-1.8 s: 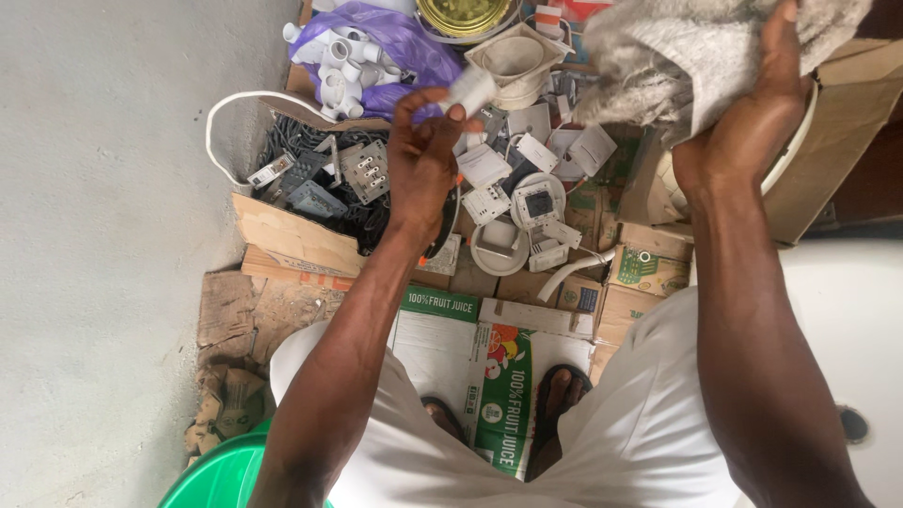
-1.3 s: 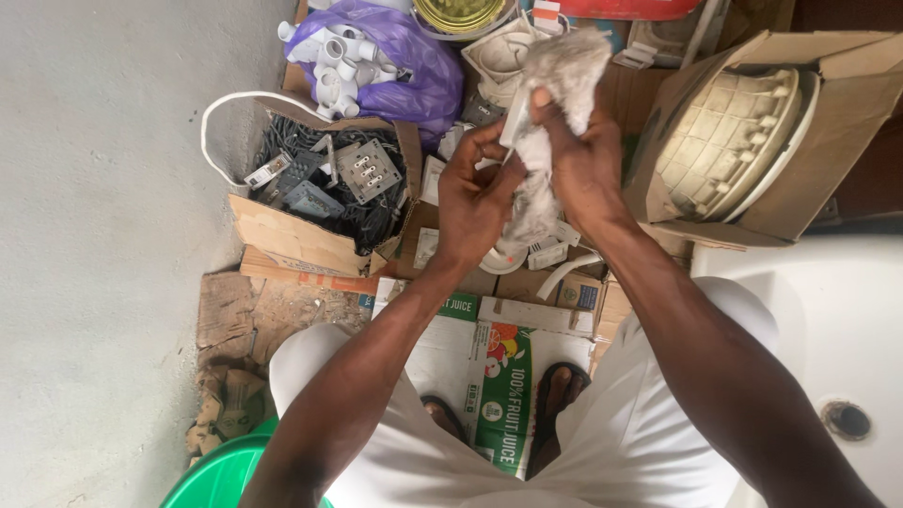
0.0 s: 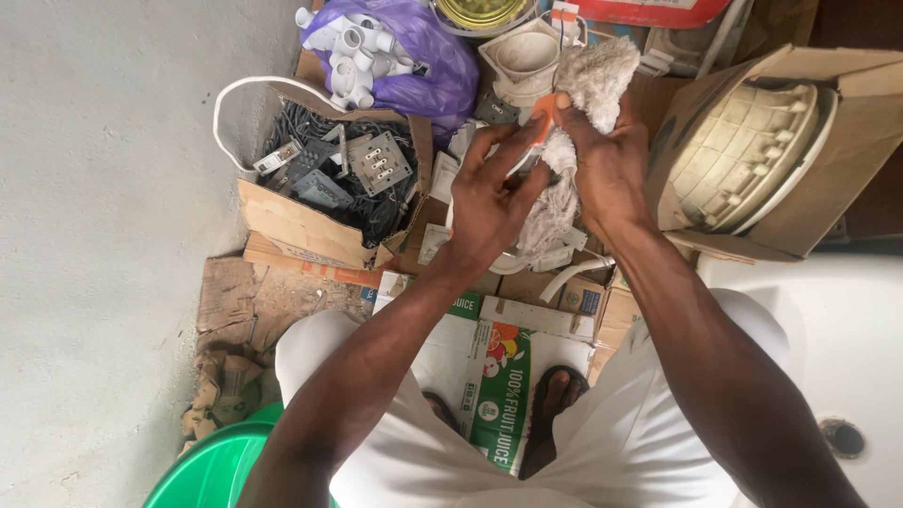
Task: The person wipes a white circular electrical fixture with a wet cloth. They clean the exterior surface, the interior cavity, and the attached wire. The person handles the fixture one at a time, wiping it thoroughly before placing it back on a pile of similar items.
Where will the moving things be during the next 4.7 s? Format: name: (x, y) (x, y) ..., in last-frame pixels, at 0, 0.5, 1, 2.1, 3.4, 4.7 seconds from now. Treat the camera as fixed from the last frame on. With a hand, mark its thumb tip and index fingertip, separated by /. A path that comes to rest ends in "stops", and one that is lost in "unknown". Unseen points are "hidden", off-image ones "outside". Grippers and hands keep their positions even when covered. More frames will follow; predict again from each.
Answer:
off-white cleaning cloth: (576, 127) (575, 130) (549, 99) (629, 111) (575, 154) (610, 46)
round white downlight with black back and wired driver: hidden (451, 234) (491, 217) (495, 233) (508, 193) (502, 143)
left hand: (540, 165)/(539, 119) (522, 144)/(511, 108) (510, 138)/(504, 128) (522, 150)/(536, 127) (537, 164)/(526, 140) (433, 119)/(488, 101)
right hand: (562, 100)/(576, 77) (567, 84)/(565, 78) (525, 120)/(544, 122) (639, 73)/(636, 64) (584, 83)/(604, 81) (586, 55)/(627, 25)

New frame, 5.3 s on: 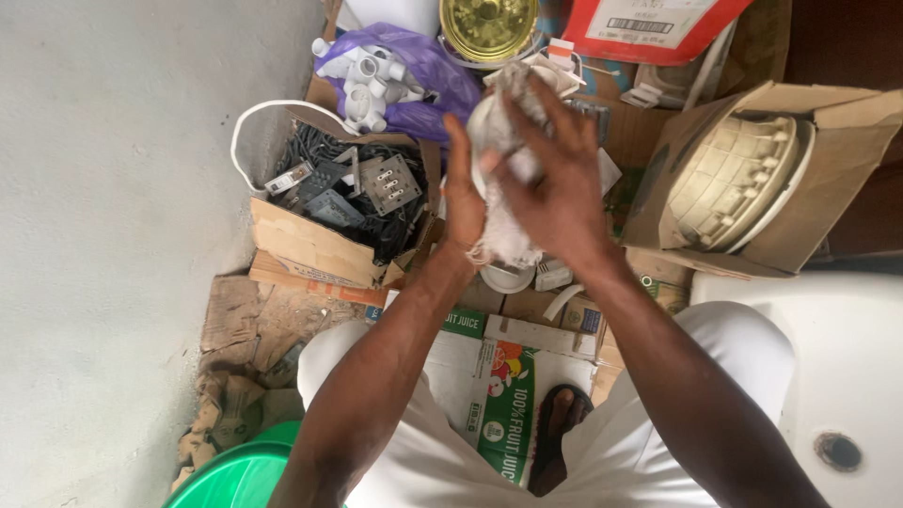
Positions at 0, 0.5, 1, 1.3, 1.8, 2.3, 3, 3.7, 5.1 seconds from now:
off-white cleaning cloth: (508, 183) (472, 226) (523, 207) (491, 236) (502, 239) (502, 218) (513, 216) (497, 214) (489, 265)
round white downlight with black back and wired driver: (501, 141) (472, 124) (489, 134) (466, 129) (488, 142) (499, 131) (501, 138) (485, 134) (489, 126)
left hand: (438, 124)/(513, 101) (402, 100)/(465, 70) (405, 98)/(474, 71) (393, 98)/(466, 53) (439, 116)/(490, 101) (438, 118)/(503, 92) (468, 139)/(502, 123) (474, 138)/(496, 108) (427, 113)/(487, 95)
right hand: (490, 160)/(507, 106) (484, 188)/(467, 166) (511, 140)/(495, 109) (505, 177)/(487, 145) (505, 144)/(489, 116) (536, 142)/(526, 108) (507, 104)/(498, 71) (481, 129)/(468, 89) (479, 211)/(462, 191)

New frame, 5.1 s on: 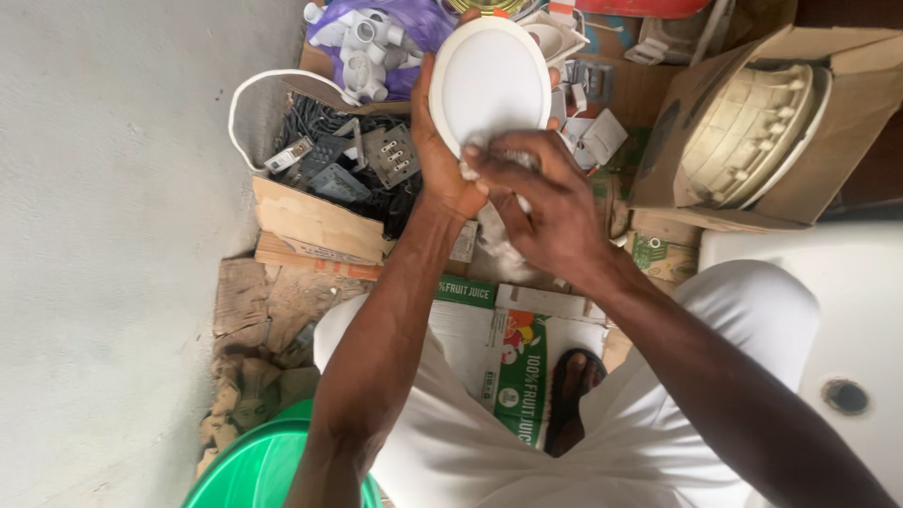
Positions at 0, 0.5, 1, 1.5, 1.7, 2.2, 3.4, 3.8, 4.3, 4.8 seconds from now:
off-white cleaning cloth: (501, 237) (494, 238) (496, 202) (504, 214) (573, 215) (474, 169) (580, 201) (584, 212) (519, 98) (568, 183)
round white downlight with black back and wired driver: (490, 92) (498, 106) (482, 106) (492, 108) (479, 105) (481, 90) (553, 96) (553, 104) (531, 102) (559, 100)
left hand: (425, 82)/(486, 59) (430, 88)/(490, 75) (434, 86)/(491, 69) (433, 83)/(491, 52) (405, 75)/(481, 37) (414, 82)/(464, 68) (543, 120)/(515, 74) (521, 103)/(521, 79) (521, 110)/(515, 76) (529, 119)/(530, 107)
right hand: (487, 182)/(469, 162) (491, 158)/(473, 141) (503, 77)/(494, 70) (528, 101)/(526, 87) (570, 162)/(563, 143) (485, 122)/(470, 80) (596, 117)/(599, 115) (587, 129)/(590, 133) (533, 128)/(520, 101) (527, 129)/(513, 98)

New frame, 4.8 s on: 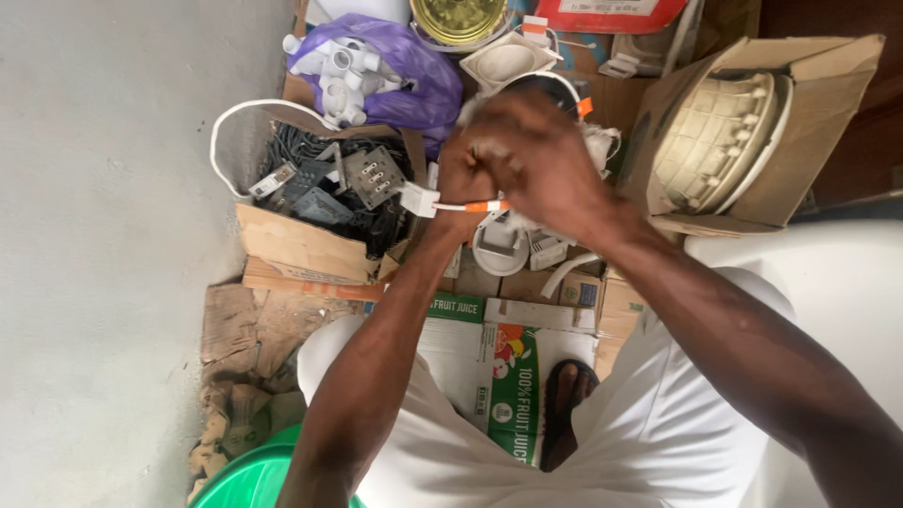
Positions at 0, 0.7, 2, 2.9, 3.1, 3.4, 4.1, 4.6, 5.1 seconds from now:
off-white cleaning cloth: (543, 190) (565, 206) (624, 161) (536, 192) (600, 184) (565, 217) (506, 110) (481, 232) (486, 233)
round white downlight with black back and wired driver: (533, 110) (480, 91) (542, 161) (500, 132) (497, 122) (519, 110) (478, 128) (472, 121) (461, 128)
left hand: (505, 130)/(506, 118) (454, 102)/(446, 76) (546, 164)/(539, 134) (491, 124)/(483, 104) (476, 117)/(473, 98) (480, 120)/(429, 53) (412, 92)/(478, 70) (397, 95)/(454, 35) (414, 93)/(471, 68)
right hand: (501, 140)/(485, 112) (572, 150)/(570, 110) (554, 143)/(547, 132) (534, 159)/(520, 132) (602, 123)/(589, 88) (553, 136)/(553, 113) (464, 120)/(487, 62) (479, 170)/(452, 154) (461, 112)/(443, 87)

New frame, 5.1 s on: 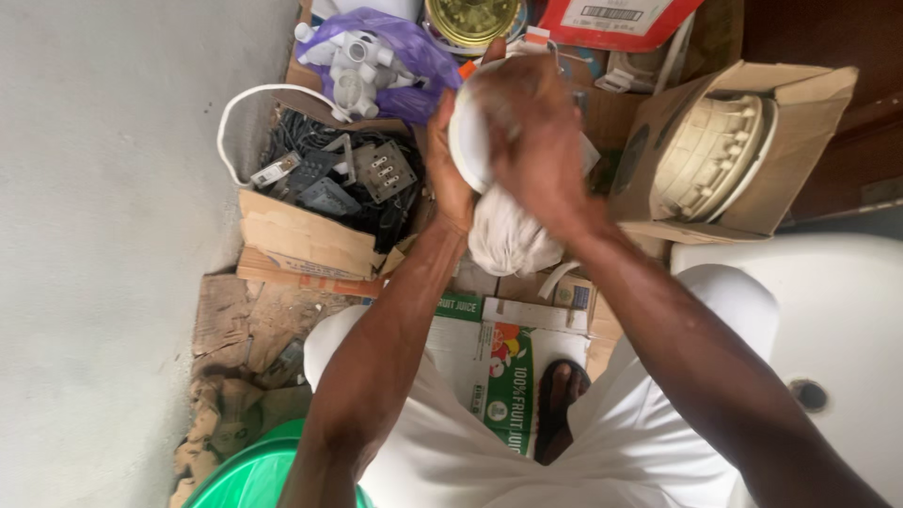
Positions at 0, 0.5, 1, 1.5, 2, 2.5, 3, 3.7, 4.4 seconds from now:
off-white cleaning cloth: (511, 233) (484, 223) (472, 217) (550, 136) (421, 110) (475, 78) (474, 63) (490, 71) (651, 68)
round white downlight with black back and wired driver: (487, 130) (465, 123) (456, 110) (420, 104) (424, 90) (465, 102) (484, 139) (516, 136) (516, 59)
left hand: (444, 94)/(499, 72) (422, 103)/(468, 94) (402, 92)/(442, 45) (345, 82)/(397, 32) (392, 101)/(448, 91) (402, 81)/(455, 61) (438, 103)/(494, 85) (472, 102)/(524, 96) (442, 39)/(528, 11)
right hand: (491, 114)/(477, 88) (460, 94)/(445, 72) (474, 55)/(482, 33) (558, 73)/(578, 35) (441, 165)/(410, 126) (487, 114)/(462, 71) (491, 108)/(471, 72) (523, 100)/(503, 66) (650, 48)/(674, 18)

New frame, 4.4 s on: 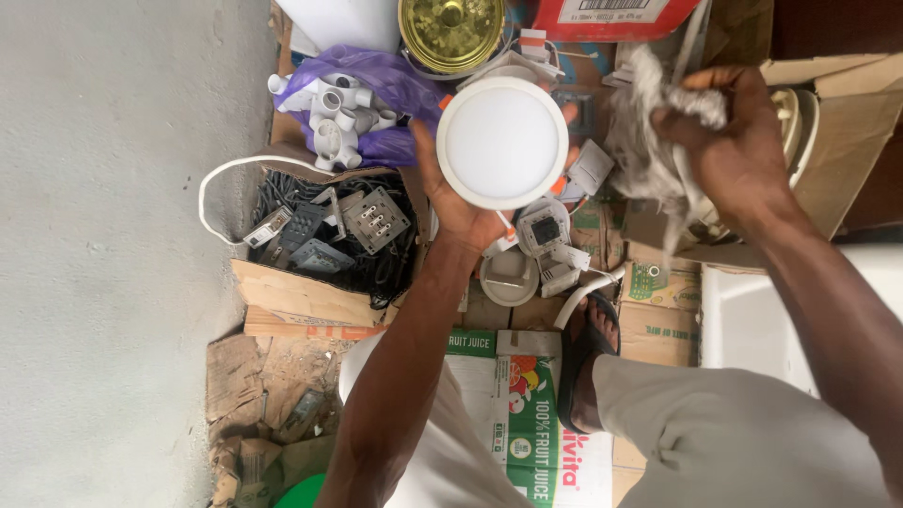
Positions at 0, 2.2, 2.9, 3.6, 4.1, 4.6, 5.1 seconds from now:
off-white cleaning cloth: (660, 134) (471, 77) (566, 127) (610, 199) (682, 177) (682, 180) (702, 180)
round white downlight with white back: (509, 277) (509, 277) (509, 277) (509, 277) (503, 280) (504, 256) (499, 214)
left hand: (416, 131)/(511, 86) (477, 100)/(484, 93) (478, 160)/(457, 149) (556, 199)/(530, 157) (497, 293)/(488, 292) (504, 269)/(494, 264) (489, 214)/(479, 213)

